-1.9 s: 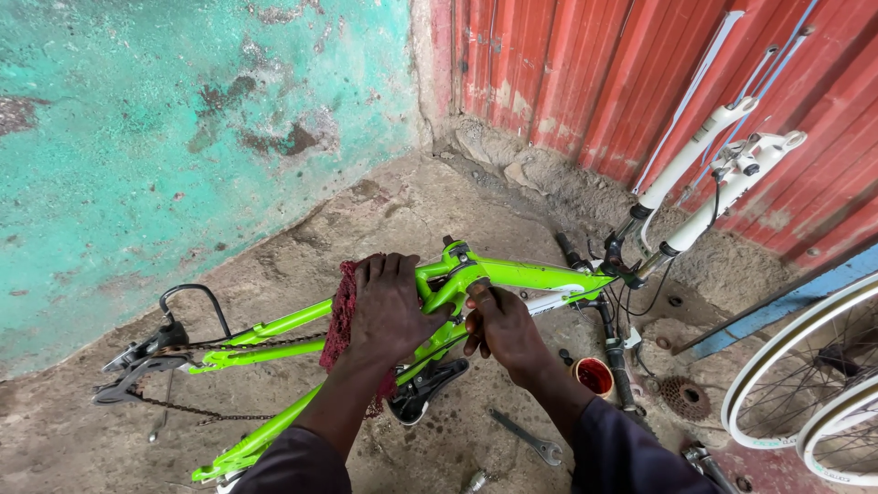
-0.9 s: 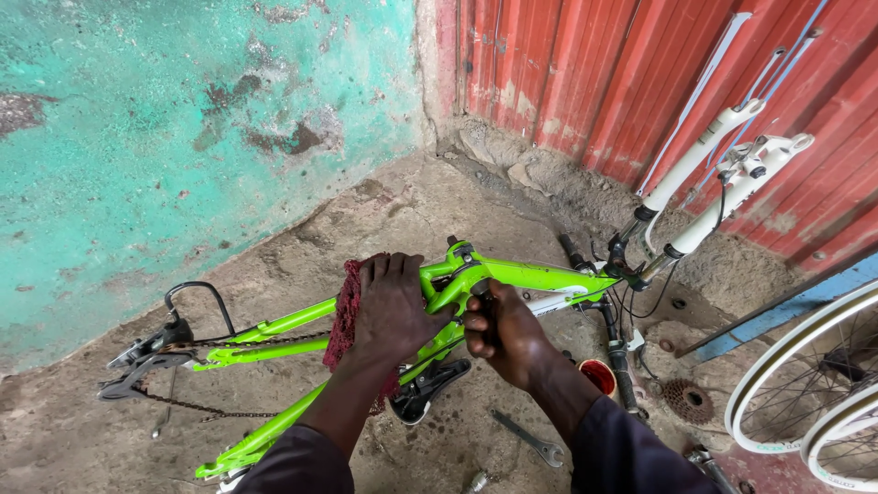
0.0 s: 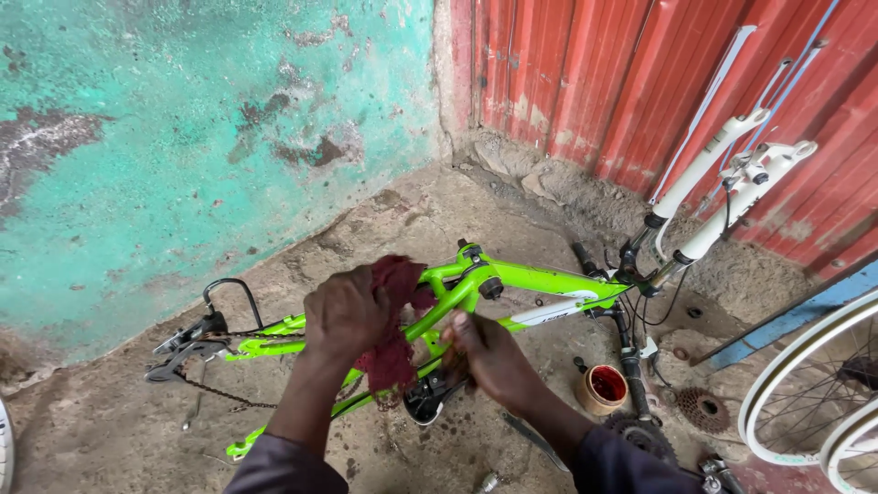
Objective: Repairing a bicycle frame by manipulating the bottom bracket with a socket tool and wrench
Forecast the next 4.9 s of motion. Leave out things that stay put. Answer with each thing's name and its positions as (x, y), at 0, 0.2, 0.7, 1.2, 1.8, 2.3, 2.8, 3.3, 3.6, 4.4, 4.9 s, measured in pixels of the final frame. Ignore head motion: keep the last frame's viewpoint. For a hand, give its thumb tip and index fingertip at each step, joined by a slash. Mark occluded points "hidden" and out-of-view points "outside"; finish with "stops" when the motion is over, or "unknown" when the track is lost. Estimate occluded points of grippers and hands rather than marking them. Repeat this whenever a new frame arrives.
dark red rag: (392, 322) (462, 318) (432, 294) (470, 335) (416, 376) (482, 407) hidden hidden hidden hidden hidden
left hand: (384, 287)/(366, 288) (452, 285)/(437, 304) (381, 271)/(399, 260) (435, 282)/(458, 288) (443, 365)/(461, 361) (470, 365)/(445, 393) (437, 315)/(409, 301) (454, 342)/(422, 326) stops
right hand: (457, 316)/(442, 346) (496, 287)/(468, 275) (463, 336)/(402, 311) (480, 320)/(463, 299) (424, 482)/(414, 416) (478, 425)/(477, 390) (509, 331)/(522, 311) (481, 290)/(505, 302) (505, 278)/(479, 308) (498, 280)/(475, 303) (507, 278)/(474, 311)

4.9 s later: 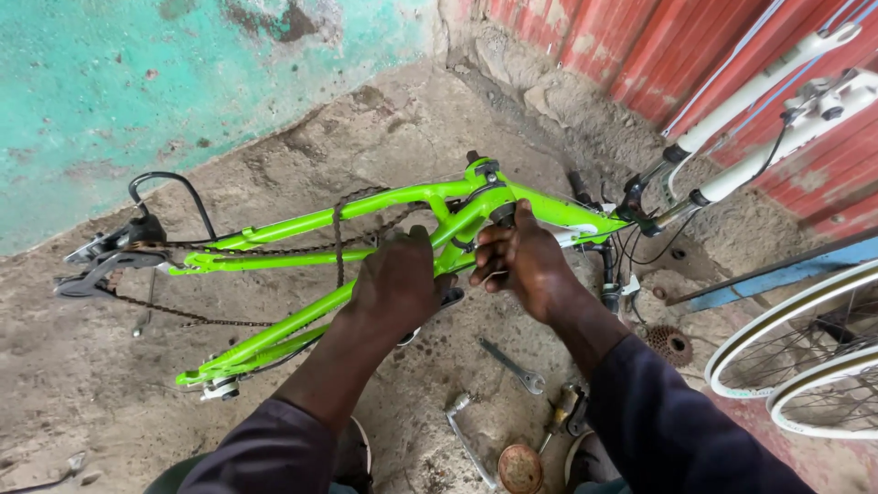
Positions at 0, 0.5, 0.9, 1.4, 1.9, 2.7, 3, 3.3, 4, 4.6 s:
black bottom bracket cup: (503, 214) (508, 215) (506, 215) (504, 213) (508, 213) (509, 216) (502, 219) (505, 215) (503, 218) (495, 230)
left hand: (449, 278)/(417, 252) (451, 276)/(419, 252) (450, 279)/(419, 252) (454, 277)/(416, 254) (455, 278)/(420, 251) (452, 283)/(419, 254) (456, 290)/(422, 252) (454, 279)/(420, 242) (456, 291)/(420, 252) (490, 331)/(476, 292)
right hand: (527, 204)/(483, 240) (494, 208)/(510, 228) (505, 201)/(497, 237) (489, 204)/(497, 237) (492, 205)/(505, 231) (495, 216)/(519, 233) (523, 205)/(491, 230) (525, 200)/(498, 236) (518, 207)/(490, 232) (466, 406)/(478, 410)

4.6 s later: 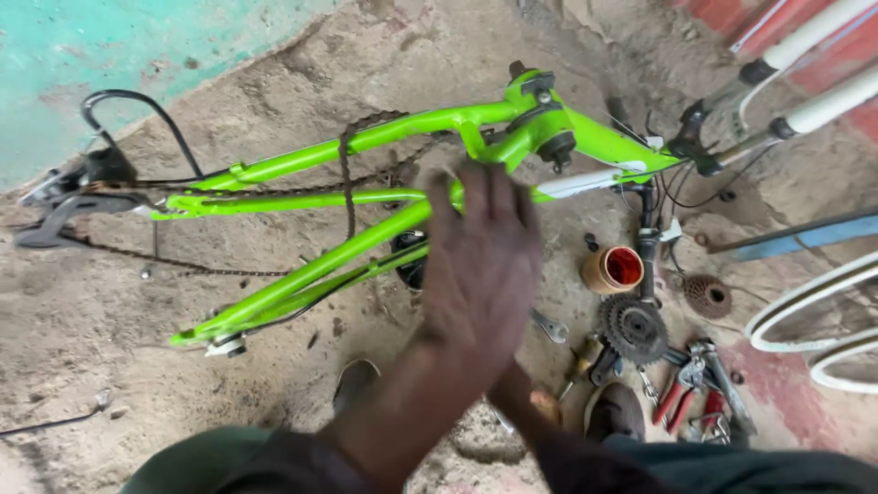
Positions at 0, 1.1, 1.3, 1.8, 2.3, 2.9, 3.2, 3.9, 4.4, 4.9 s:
metal wrench with splined socket: hidden (489, 257) (521, 277) (487, 311) (494, 310) (511, 245) (528, 218) (555, 232) (612, 293) (561, 238)
small thin screwdriver: hidden hidden hidden hidden hidden hidden (567, 215) (631, 226) (622, 273) (635, 208)
left hand: (518, 241)/(503, 193) (494, 261)/(483, 275) (529, 282)/(509, 298) (494, 320)/(473, 324) (502, 321)/(480, 326) (511, 236)/(500, 251) (515, 179)/(514, 210) (517, 114)/(518, 186) (590, 151)/(527, 219) (522, 128)/(493, 179)
right hand: (473, 314)/(484, 318) (581, 261)/(571, 255) (591, 280)/(582, 275) (582, 292)/(585, 288) (581, 284)/(579, 286) (546, 219)/(547, 229) (573, 220)/(564, 214) (631, 226)/(632, 232) (617, 287)/(604, 260) (534, 301)/(570, 310)

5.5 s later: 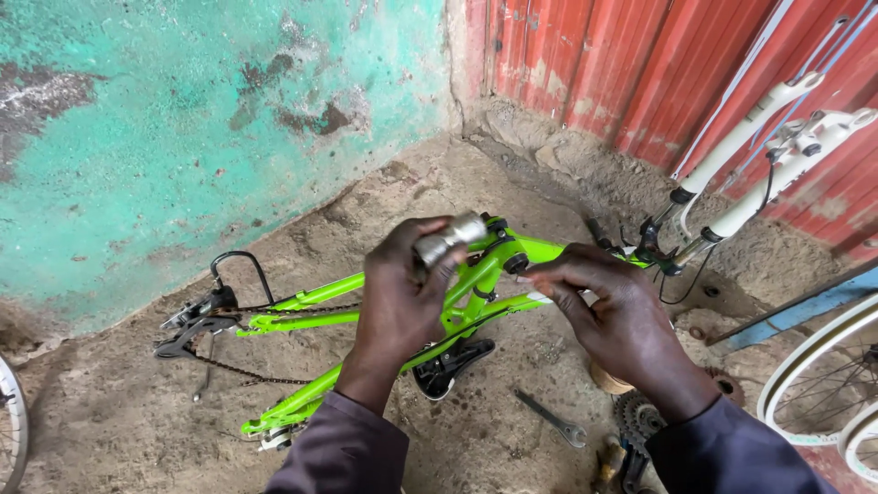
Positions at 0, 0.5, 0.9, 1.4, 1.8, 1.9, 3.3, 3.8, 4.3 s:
metal wrench with splined socket: (447, 240) (346, 245) (448, 250) (454, 258) stops
small thin screwdriver: (528, 281) (546, 253) (514, 248) (495, 268) stops
left hand: (463, 251)/(451, 224) (302, 212)/(334, 195) (469, 263)/(457, 235) (473, 267)/(463, 241) (478, 268)/(461, 243) (479, 264)/(461, 242) (474, 264)/(461, 241) (478, 262)/(457, 236) (466, 262)/(448, 233)
right hand: (539, 284)/(526, 280) (561, 282)/(540, 276) (539, 272)/(522, 253) (515, 281)/(503, 262) (511, 284)/(503, 278) (512, 282)/(502, 270) (522, 278)/(498, 271) (513, 289)/(503, 285) (509, 285)/(498, 284)

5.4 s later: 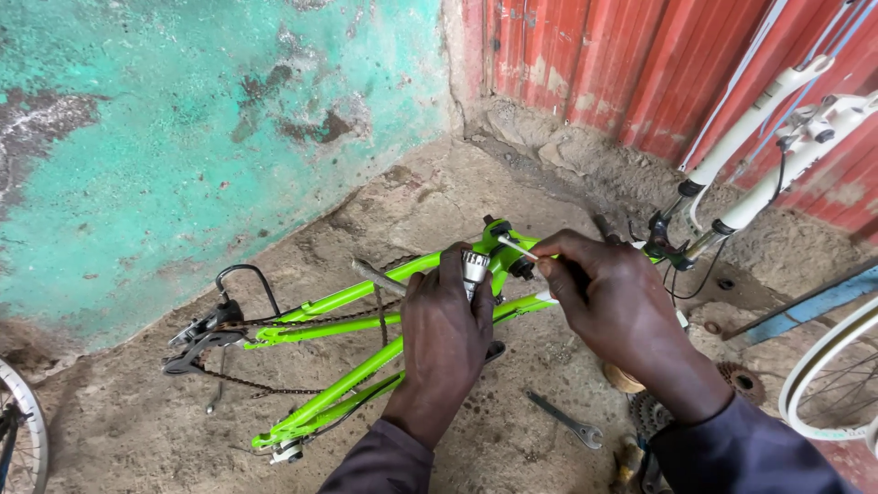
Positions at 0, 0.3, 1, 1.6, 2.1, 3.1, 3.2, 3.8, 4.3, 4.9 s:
metal wrench with splined socket: (472, 272) (470, 270) (472, 268) (474, 271) (470, 270) (470, 273) (470, 274) (459, 268) (542, 296) (536, 289)
small thin screwdriver: (525, 252) (515, 262) (514, 268) (511, 278) (488, 297) (510, 273) (509, 273) (488, 351) (473, 408) (473, 408)
left hand: (487, 277)/(468, 247) (483, 277)/(464, 251) (477, 279)/(463, 247) (481, 281)/(463, 251) (483, 280)/(468, 265) (486, 280)/(466, 263) (485, 281)/(464, 260) (447, 263)/(464, 258) (503, 288)/(469, 269) (498, 284)/(460, 245)
right hand: (546, 268)/(532, 262) (535, 264)/(525, 266) (534, 279)/(529, 276) (521, 287)/(526, 285) (504, 301)/(506, 306) (530, 281)/(522, 273) (533, 281)/(524, 276) (509, 320)/(480, 308) (530, 303)/(552, 309) (523, 295)/(550, 297)

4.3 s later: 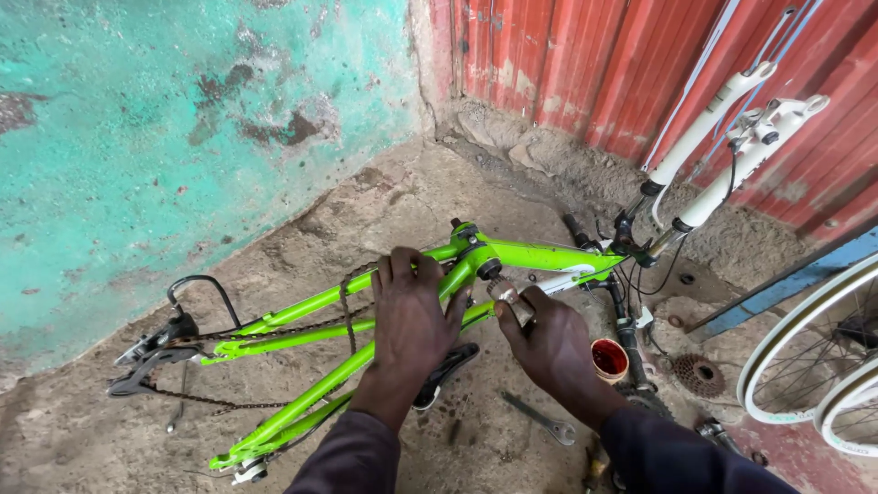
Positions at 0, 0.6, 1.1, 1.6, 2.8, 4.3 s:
metal wrench with splined socket: (509, 298) (503, 291) (496, 307) (496, 285) (493, 295) (498, 289)
left hand: (470, 292)/(435, 274) (466, 287)/(426, 249) (460, 279)/(423, 248) (468, 282)/(433, 250) (469, 277)/(430, 254) (459, 242)/(436, 247)
right hand: (497, 305)/(519, 311) (490, 298)/(517, 299) (506, 281)/(489, 310) (484, 294)/(509, 302) (491, 281)/(477, 310) (485, 282)/(485, 309)

